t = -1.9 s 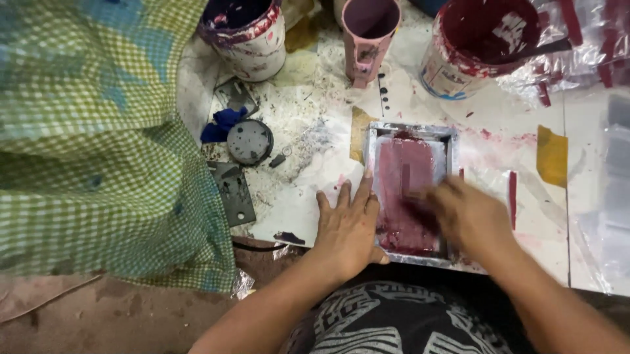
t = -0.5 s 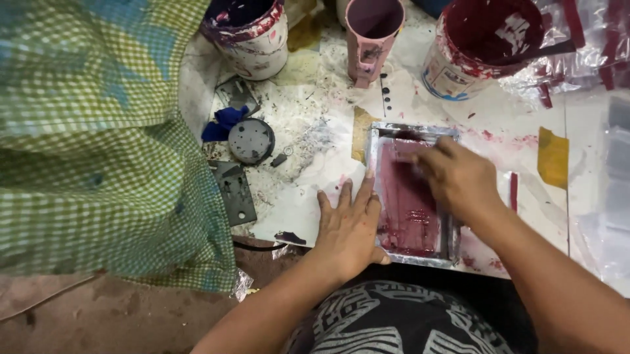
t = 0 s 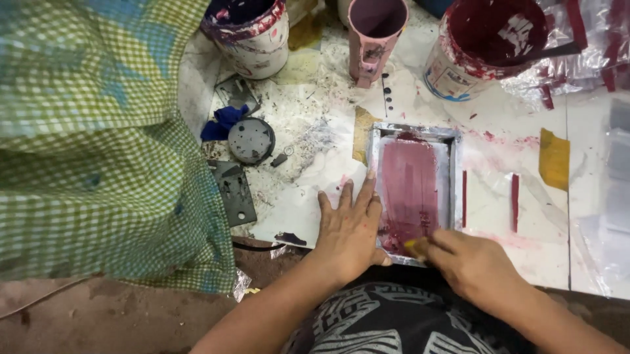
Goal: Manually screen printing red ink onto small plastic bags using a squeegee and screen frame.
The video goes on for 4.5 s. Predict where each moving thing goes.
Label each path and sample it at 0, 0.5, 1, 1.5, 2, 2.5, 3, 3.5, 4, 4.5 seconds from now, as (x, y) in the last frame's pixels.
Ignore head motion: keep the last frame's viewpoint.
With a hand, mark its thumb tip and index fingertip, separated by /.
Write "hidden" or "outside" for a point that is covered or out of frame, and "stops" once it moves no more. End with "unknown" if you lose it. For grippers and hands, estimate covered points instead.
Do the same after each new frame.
small yellow squeegee: (416, 247) (412, 148) (412, 238) (412, 170) (414, 135) (411, 210) (408, 148) (410, 167) (403, 221) (420, 169)
right hand: (430, 261)/(416, 244) (424, 154)/(423, 146) (431, 249)/(421, 243) (424, 175)/(424, 171) (424, 141)/(422, 135) (419, 214)/(419, 209) (415, 152)/(414, 146) (417, 172)/(410, 167) (411, 222)/(408, 220) (430, 177)/(428, 167)

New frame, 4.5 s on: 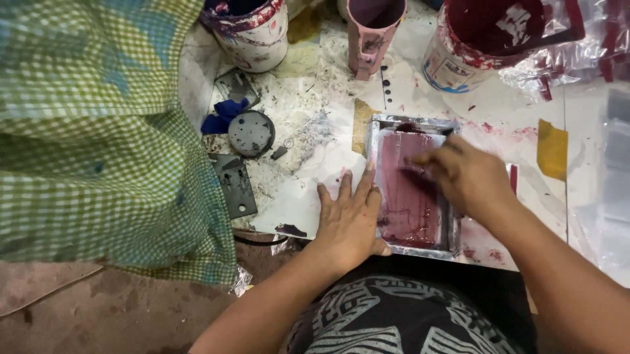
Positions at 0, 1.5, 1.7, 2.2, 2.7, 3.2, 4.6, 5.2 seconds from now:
small yellow squeegee: (417, 160) (403, 240) (402, 240) (423, 134) (419, 215) (408, 142) (409, 143) (406, 134)
right hand: (428, 168)/(425, 158) (416, 255)/(403, 238) (416, 249)/(406, 238) (428, 137)/(430, 132) (440, 226)/(431, 217) (415, 144)/(414, 139) (414, 147)/(413, 139) (413, 141)/(410, 135)

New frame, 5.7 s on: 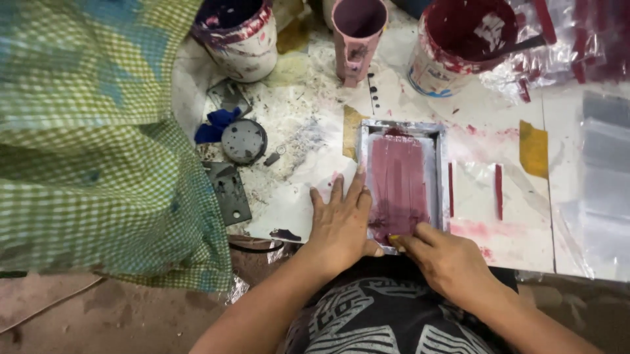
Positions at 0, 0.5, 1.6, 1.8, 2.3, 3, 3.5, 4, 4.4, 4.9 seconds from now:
small yellow squeegee: (397, 240) (402, 246) (282, 201) stops
metal screen printing frame: (400, 188) (400, 188) (406, 189) (407, 188) (406, 188) (402, 186) (303, 153) (265, 150) (280, 146) (280, 144)
left hand: (381, 251)/(367, 195) (383, 248)/(367, 191) (370, 187)/(354, 188) (371, 186)/(354, 187) (366, 186)/(354, 195) (363, 182)/(354, 191) (268, 158)/(255, 166) (225, 150)/(215, 151) (237, 138)/(236, 142) (241, 135)/(236, 140)
right hand: (408, 249)/(395, 237) (412, 271)/(414, 239) (544, 213)/(545, 203) (546, 212)/(547, 205) (545, 211)/(545, 206) (544, 211)/(545, 205) (546, 216)/(553, 205) stops

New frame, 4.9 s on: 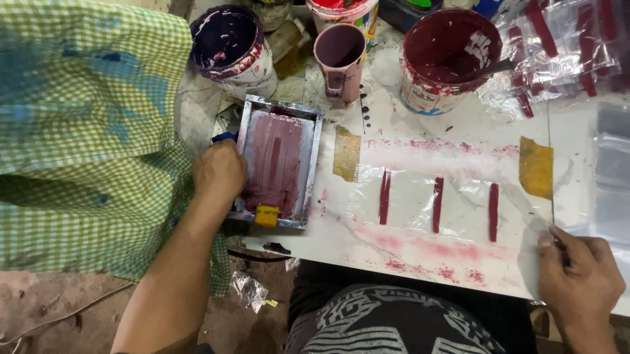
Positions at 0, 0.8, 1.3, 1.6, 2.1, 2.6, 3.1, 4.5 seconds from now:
clear plastic bag with three red stripes: (437, 205) (437, 205) (437, 205) (437, 205) (437, 205) (437, 205) (440, 205) (494, 187)
left hand: (236, 157)/(233, 160) (240, 159)/(238, 162) (243, 158)/(236, 161) (289, 160)/(274, 151) (354, 197)/(346, 192) (360, 197)/(348, 195) (357, 195)/(353, 198) (394, 181)/(404, 176)
right hand: (550, 238)/(558, 226) (549, 239)/(558, 228) (549, 239)/(557, 227) (550, 239)/(559, 228) (565, 239)/(574, 223) (552, 237)/(550, 227) (549, 237)/(550, 234) outside

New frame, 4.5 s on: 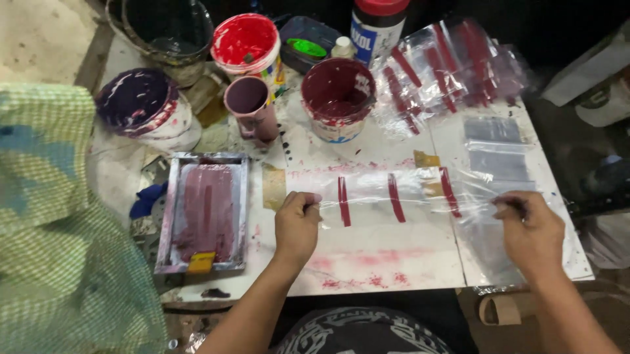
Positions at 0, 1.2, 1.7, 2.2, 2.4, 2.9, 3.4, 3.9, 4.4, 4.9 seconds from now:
clear plastic bag with three red stripes: (397, 198) (446, 61) (440, 74) stops
blank clear plastic bag: hidden hidden hidden (500, 215) (500, 215) (500, 215) (506, 215) (503, 217) (517, 210) (512, 217)
left hand: (313, 207)/(321, 201) (421, 118)/(386, 95) (432, 140)/(396, 117) (444, 211)/(438, 189) (439, 222)/(435, 202) (451, 228)/(448, 211) (456, 231)/(454, 213) (465, 229)/(463, 210) (502, 220)/(477, 202) (520, 222)/(502, 222)
right hand: (503, 208)/(502, 200) (534, 27)/(528, 21) (529, 124)/(531, 103) (495, 231)/(502, 215) (499, 223)/(502, 216) (509, 224)/(520, 215) (541, 222)/(550, 216) (555, 223)/(551, 215) (558, 215)/(549, 223) (531, 237)/(530, 233)

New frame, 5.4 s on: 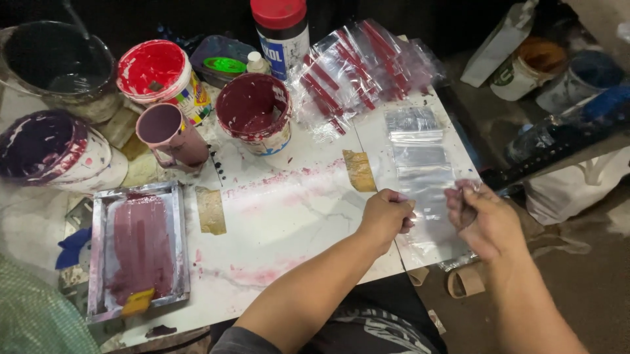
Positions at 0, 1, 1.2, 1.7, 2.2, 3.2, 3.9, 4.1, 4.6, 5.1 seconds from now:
blank clear plastic bag: (431, 205) (430, 194) (429, 186) (420, 181) (407, 176) (397, 168) (398, 166) (400, 165) (406, 157) (405, 149)
left hand: (413, 203)/(408, 202) (421, 174)/(418, 164) (426, 168)/(420, 158) (394, 159)/(381, 128) (377, 152)/(369, 122) (355, 128)/(357, 131) (378, 152)/(377, 156) (387, 135)/(384, 143) (395, 128)/(392, 132) (357, 141)/(357, 147)
right hand: (464, 193)/(460, 186) (417, 230)/(421, 205) (415, 216)/(420, 198) (410, 216)/(415, 197) (415, 190)/(416, 179) (400, 172)/(402, 162) (405, 174)/(407, 165) (411, 171)/(415, 166) (409, 172)/(405, 158) (405, 167)/(404, 153)

